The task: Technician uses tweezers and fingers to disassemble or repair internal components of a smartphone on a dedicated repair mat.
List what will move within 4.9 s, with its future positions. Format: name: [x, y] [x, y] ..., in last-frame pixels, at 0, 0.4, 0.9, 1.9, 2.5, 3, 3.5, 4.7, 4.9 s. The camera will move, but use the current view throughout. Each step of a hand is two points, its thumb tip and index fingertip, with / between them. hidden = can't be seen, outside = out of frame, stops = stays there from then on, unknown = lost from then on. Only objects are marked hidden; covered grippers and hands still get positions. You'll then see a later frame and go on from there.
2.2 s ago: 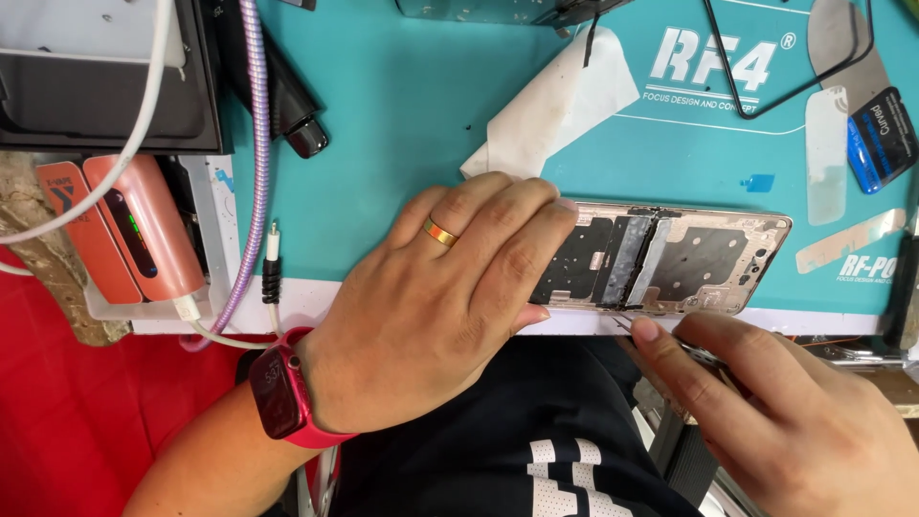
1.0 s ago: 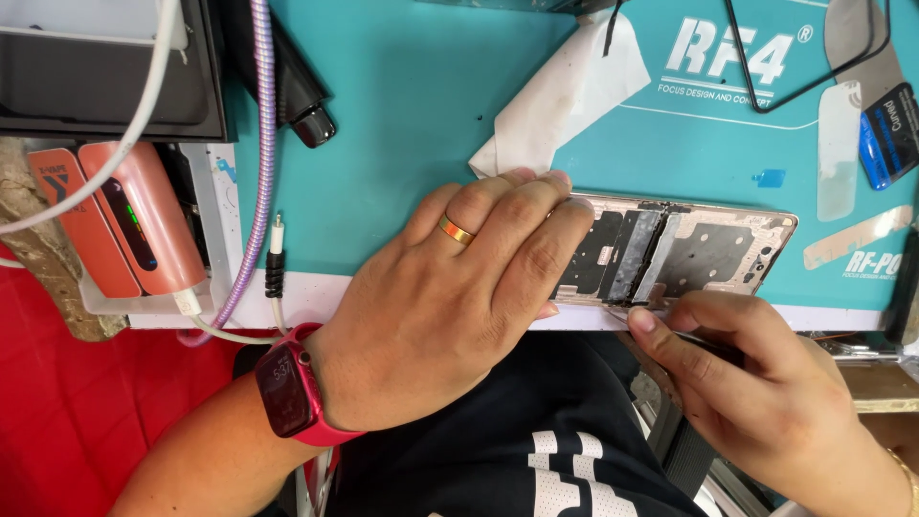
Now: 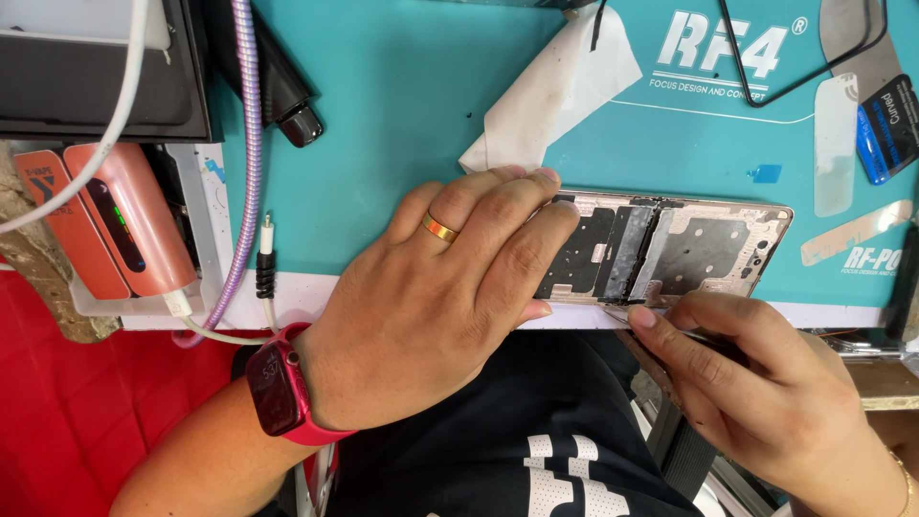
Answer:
opened foldable phone chassis: [633, 250] [636, 249] [633, 252] [635, 249] [633, 248] [634, 246] [642, 247] [651, 242] [651, 242]
curved metal tweezers: [686, 335] [689, 335] [685, 337] [686, 337] [713, 352] [692, 339] [728, 338] [868, 300] [864, 294]
left hand: [548, 260]/[567, 203] [552, 261]/[567, 203] [553, 249]/[573, 205] [548, 254]/[564, 209] [540, 250]/[561, 209] [541, 252]/[562, 209] [548, 250]/[569, 209] [621, 281]/[635, 334] [602, 278]/[632, 322]
right hand: [648, 346]/[642, 313] [659, 346]/[651, 313] [663, 350]/[643, 324] [687, 342]/[641, 316] outside/[667, 318] [669, 349]/[650, 308] [699, 337]/[691, 330] [828, 277]/[887, 264] [833, 277]/[898, 266]

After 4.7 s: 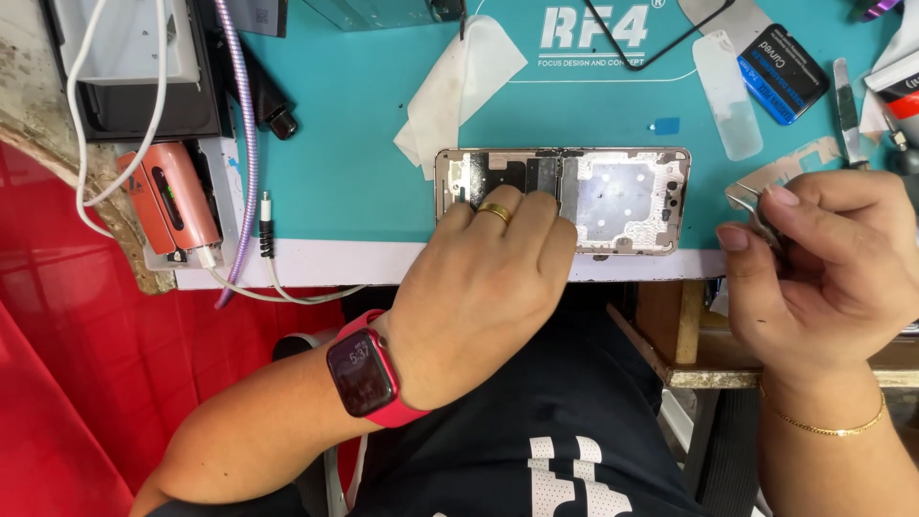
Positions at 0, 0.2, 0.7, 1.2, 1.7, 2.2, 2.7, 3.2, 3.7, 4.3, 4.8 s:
opened foldable phone chassis: [561, 201] [561, 201] [561, 201] [561, 201] [561, 201] [562, 204] [627, 217] [370, 307] [277, 337] [503, 256] [526, 227]
curved metal tweezers: [773, 234] [770, 230] [772, 227] [767, 226] [790, 227] [758, 329] [702, 351] hidden hidden [677, 332] [733, 229]
left hand: [512, 222]/[529, 266] [496, 220]/[522, 254] [555, 474]/[514, 456] [510, 234]/[535, 257] outside/[439, 496] [542, 265]/[574, 166] [578, 246]/[570, 232] [343, 388]/[313, 333] [250, 411]/[210, 335] [513, 310]/[480, 241] [505, 344]/[540, 289]
right hand: [736, 219]/[778, 197] [744, 219]/[788, 196] [744, 216]/[791, 193] [734, 217]/[778, 194] [749, 217]/[790, 181] [711, 324]/[691, 300] [669, 343]/[646, 290] [586, 363]/[543, 317] [584, 393]/[511, 341] [626, 317]/[625, 250] [682, 224]/[694, 189]

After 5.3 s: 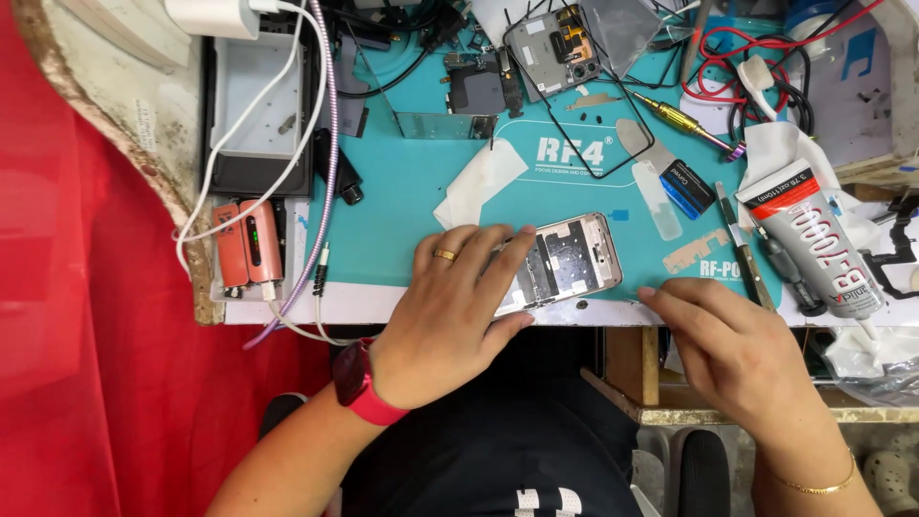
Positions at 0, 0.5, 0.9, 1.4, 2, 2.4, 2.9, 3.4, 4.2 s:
curved metal tweezers: [661, 293] [650, 303] [628, 302] [594, 295] [588, 296] [584, 287] [581, 282] [591, 279] [586, 287]
left hand: [527, 317]/[529, 234] [521, 297]/[528, 220] [520, 290]/[524, 215] [517, 294]/[521, 220] [511, 301]/[519, 221] [506, 301]/[515, 223] [506, 300]/[512, 228] [507, 303]/[511, 235] [507, 302]/[510, 242]
right hand: [680, 315]/[645, 294] [656, 319]/[624, 299] [637, 322]/[603, 304] [584, 324]/[568, 293] [585, 322]/[564, 292] [595, 321]/[558, 291] [595, 294]/[563, 300] [594, 292]/[569, 297] [608, 297]/[568, 296]

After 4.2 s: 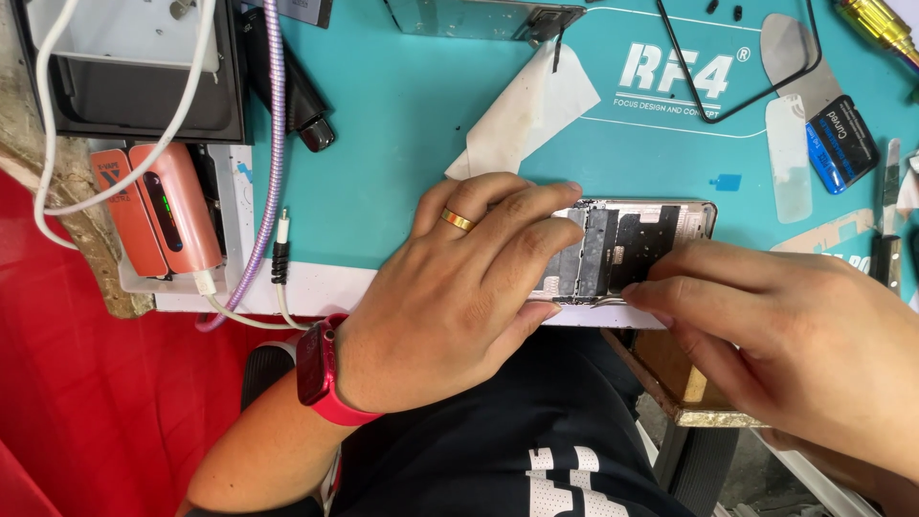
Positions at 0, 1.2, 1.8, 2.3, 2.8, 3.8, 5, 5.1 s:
curved metal tweezers: [668, 299] [685, 284] [762, 263] [767, 270] [763, 264] [851, 263] stops
left hand: [550, 308]/[570, 235] [550, 308]/[565, 241] [589, 295]/[605, 315] [588, 284]/[599, 330] [564, 277]/[591, 311] [590, 287]/[593, 314] [586, 299]/[603, 324] [586, 302]/[599, 325]
right hand: [693, 310]/[634, 301] [658, 289]/[642, 309] [749, 254]/[732, 252] [747, 270]/[731, 261] [757, 258]/[743, 247] [612, 316]/[734, 246] [640, 310]/[706, 205] [642, 310]/[707, 201]

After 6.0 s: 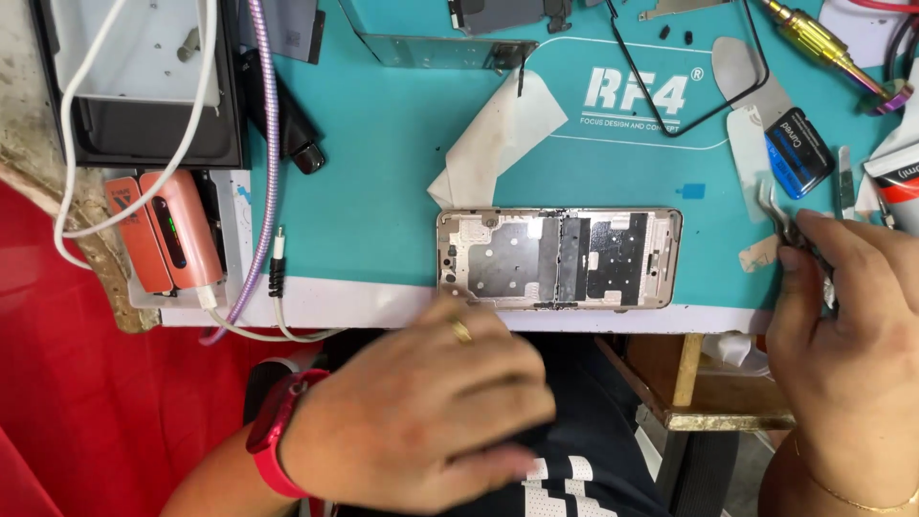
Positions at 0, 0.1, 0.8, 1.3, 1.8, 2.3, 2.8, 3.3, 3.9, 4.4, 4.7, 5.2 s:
curved metal tweezers: [800, 244] [815, 241] [636, 310] [624, 303] [617, 309] [638, 308] [629, 306] [631, 307] [632, 317] [625, 313] [607, 306] [633, 306]
left hand: [542, 463]/[536, 412] [534, 356]/[511, 301] [522, 297]/[527, 214] [522, 287]/[526, 209] [518, 292]/[520, 205] [522, 291]/[518, 206] [522, 287]/[519, 206] [519, 282]/[521, 203] [509, 287]/[520, 209] [514, 285]/[520, 207] [510, 286]/[518, 208] [507, 293]/[515, 204]
right hand: [805, 243]/[809, 218] [836, 255]/[837, 211] [624, 333]/[613, 313] [616, 323]/[601, 311] [652, 374]/[593, 299] [630, 338]/[617, 315] [633, 327]/[601, 309] [637, 359]/[604, 313] [628, 343]/[607, 320] [628, 350]/[599, 313] [666, 340]/[580, 297] [643, 326]/[610, 305]

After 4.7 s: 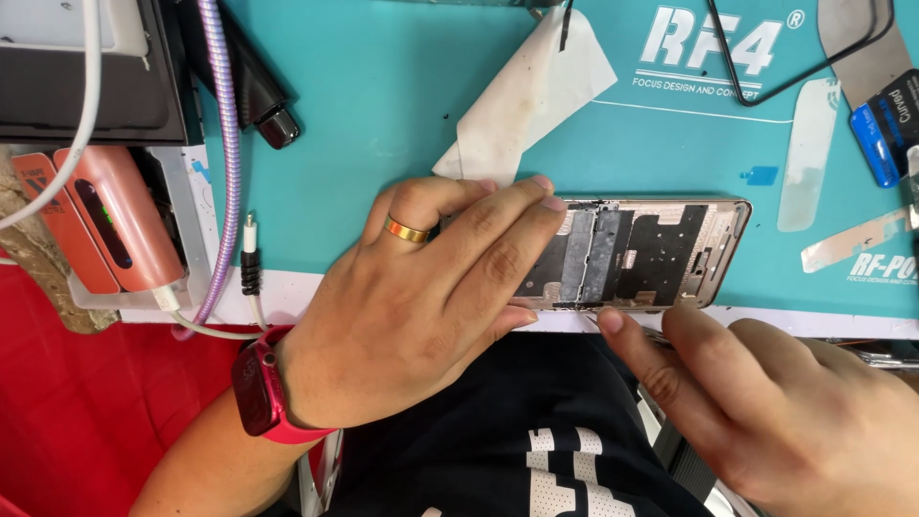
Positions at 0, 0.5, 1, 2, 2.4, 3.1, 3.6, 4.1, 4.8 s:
curved metal tweezers: [659, 339] [691, 332] [650, 331] [670, 342] [677, 340] [681, 338] [682, 339] [684, 337] [676, 339]
left hand: [534, 296]/[553, 207] [528, 299]/[550, 201] [538, 306]/[548, 201] [547, 294]/[554, 204] [551, 269]/[559, 196] [543, 300]/[559, 205] [539, 297]/[558, 205] [536, 289]/[557, 205] [537, 298]/[558, 204]
right hand: [714, 362]/[614, 306] [682, 336]/[647, 313] [649, 331]/[607, 318] [722, 349]/[628, 308] [677, 348]/[632, 319] [652, 341]/[634, 328] [656, 346]/[633, 321] [658, 348]/[635, 320] [698, 353]/[629, 310]

